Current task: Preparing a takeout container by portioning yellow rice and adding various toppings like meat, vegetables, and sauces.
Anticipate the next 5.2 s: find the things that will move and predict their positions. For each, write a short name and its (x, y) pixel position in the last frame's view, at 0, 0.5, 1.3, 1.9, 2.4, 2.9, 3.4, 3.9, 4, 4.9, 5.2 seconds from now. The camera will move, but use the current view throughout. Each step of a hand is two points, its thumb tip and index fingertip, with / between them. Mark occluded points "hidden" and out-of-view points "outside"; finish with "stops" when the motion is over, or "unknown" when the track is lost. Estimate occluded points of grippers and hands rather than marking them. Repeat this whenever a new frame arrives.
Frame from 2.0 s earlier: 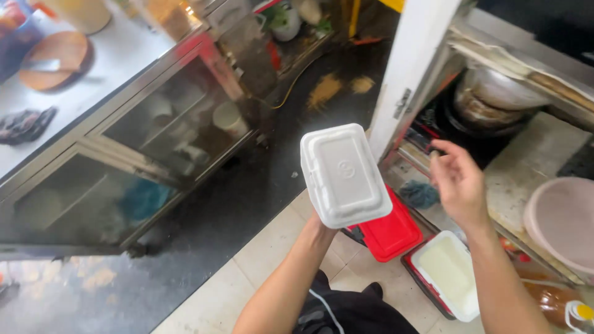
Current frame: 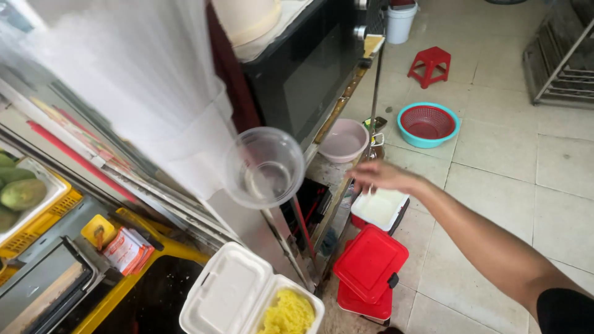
white foam takeout container: hidden (370, 201) (416, 118) (422, 28) outside outside outside outside outside outside outside

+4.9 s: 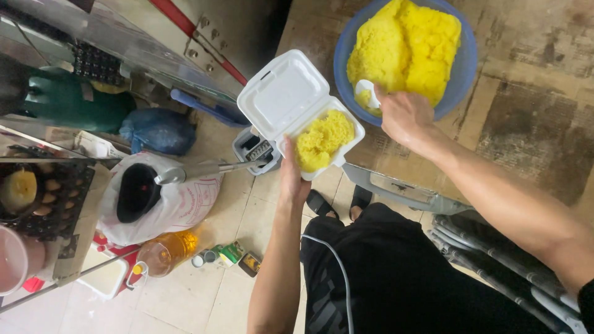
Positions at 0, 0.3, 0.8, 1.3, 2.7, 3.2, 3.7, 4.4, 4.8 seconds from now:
white foam takeout container: (301, 113) (296, 106) (298, 97) (306, 94) outside outside outside outside outside
white plastic rice paddle: (373, 96) (380, 95) (366, 98) (356, 113) hidden hidden hidden hidden hidden
left hand: (286, 141)/(300, 133) (284, 131)/(298, 122) (283, 125)/(297, 116) (285, 128)/(309, 109) outside outside outside outside outside
right hand: (394, 114)/(377, 86) (385, 106)/(386, 83) (374, 117)/(369, 89) (381, 140)/(352, 125) outside outside outside outside outside

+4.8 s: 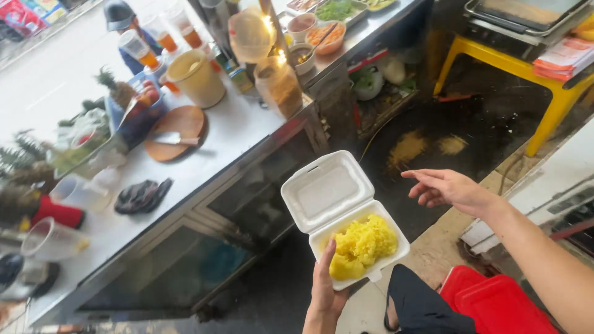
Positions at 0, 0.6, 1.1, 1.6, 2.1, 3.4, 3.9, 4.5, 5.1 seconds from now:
white foam takeout container: (344, 219) (351, 62) (326, 15) outside (310, 4) (302, 13) (290, 9) outside outside
long metal pâté spoon: hidden (315, 18) (315, 18) (312, 24) (313, 21) (318, 24) outside outside outside
left hand: (331, 240)/(337, 235) (340, 82)/(348, 88) (320, 35)/(328, 39) (324, 23)/(319, 35) (317, 28)/(314, 40) (308, 35)/(305, 47) (296, 33)/(292, 37) (301, 9)/(294, 21) (303, 15)/(297, 22)
right hand: (419, 174)/(404, 175) (390, 37)/(381, 45) (345, 3)/(341, 10) (310, 24)/(311, 28) (320, 21)/(315, 23) (321, 16)/(320, 24) outside outside outside

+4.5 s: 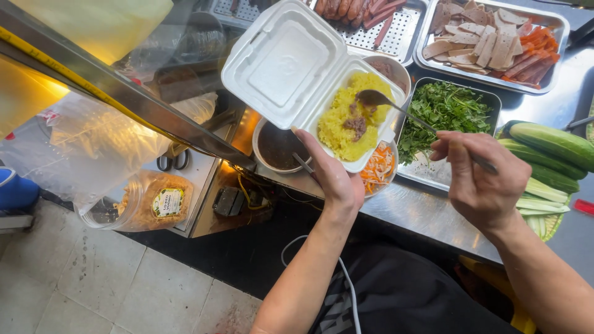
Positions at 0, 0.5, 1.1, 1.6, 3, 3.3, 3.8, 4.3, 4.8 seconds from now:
white foam takeout container: (314, 85) (328, 92) (334, 98) (346, 109) (412, 165) (587, 228) outside outside outside
long metal pâté spoon: (416, 121) (412, 137) (430, 135) (477, 83) hidden (401, 99) stops
left hand: (299, 134)/(308, 107) (300, 137)/(318, 109) (306, 139)/(327, 112) (306, 149)/(332, 126) (339, 170)/(371, 161) (484, 203)/(511, 205) (550, 221)/(541, 224) (518, 216)/(506, 209) (498, 198)/(495, 190)
right hand: (450, 142)/(443, 135) (443, 152)/(437, 146) (445, 150)/(443, 140) (525, 55)/(508, 65) (533, 174)/(540, 165) outside outside outside outside

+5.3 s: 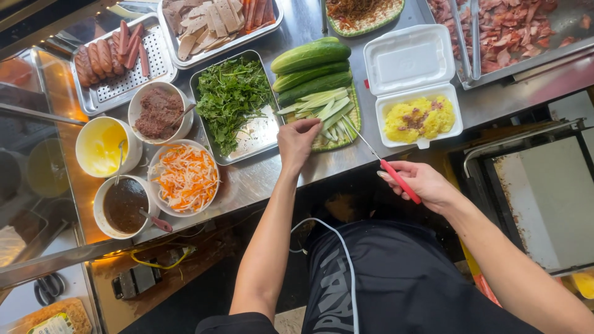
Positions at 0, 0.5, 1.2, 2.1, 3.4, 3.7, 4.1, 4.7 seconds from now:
white foam takeout container: (413, 86) (413, 86) (413, 86) (413, 86) (402, 92) (405, 90) (400, 88) (389, 63)
red-handled scissors: (382, 162) (385, 157) (374, 158) (440, 156) (524, 40) stops
metal tongs: (467, 39) (467, 39) (467, 39) (467, 39) (467, 39) (467, 39) (467, 39) (500, 23)
small bunch of cucumber strips: (327, 110) (321, 104) (309, 106) (402, 115) (403, 116) (405, 116) (403, 107) (394, 91)
left hand: (320, 125)/(317, 120) (311, 114)/(309, 110) (299, 122)/(298, 119) (373, 122)/(376, 120) (367, 113)/(368, 129) (370, 105)/(374, 124) (365, 102)/(380, 100) (346, 94)/(373, 80)
right hand: (388, 176)/(382, 167) (394, 172)/(379, 168) (380, 169)/(367, 169) (446, 161)/(416, 168) (514, 62)/(528, 55) (478, 112)/(447, 119) (490, 83)/(454, 97) (500, 48)/(507, 42)

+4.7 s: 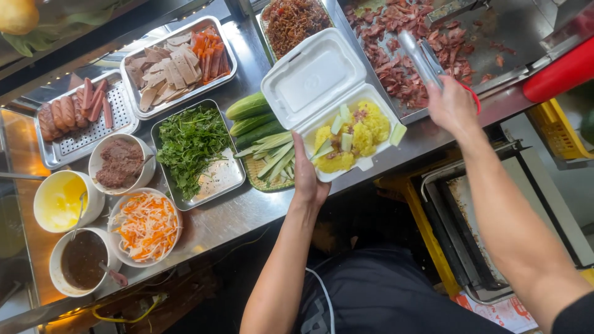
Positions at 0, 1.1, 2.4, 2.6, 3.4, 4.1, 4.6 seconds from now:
white foam takeout container: (330, 104) (303, 113) (365, 119) (362, 121) (348, 135) (379, 113) (351, 98)
metal tongs: (423, 65) (409, 135) (418, 75) stops
red squeeze bottle: (561, 74) (561, 74) (470, 130) (445, 153) (473, 152) (562, 103) (581, 60)
small bunch of cucumber strips: (339, 128) (322, 130) (380, 145) (383, 135) (373, 151) (392, 134) (359, 117)
left hand: (293, 134)/(320, 119) (268, 143)/(294, 126) (331, 141)/(352, 129) (329, 145)/(354, 135) (313, 156)/(343, 142) (334, 136)/(369, 126) (312, 126)/(338, 109)
right hand: (432, 84)/(438, 78) (424, 164)/(433, 136) (447, 156)/(483, 113) (417, 183)/(430, 144) (468, 171)/(475, 136) (585, 96)/(574, 81) outside/(534, 58)

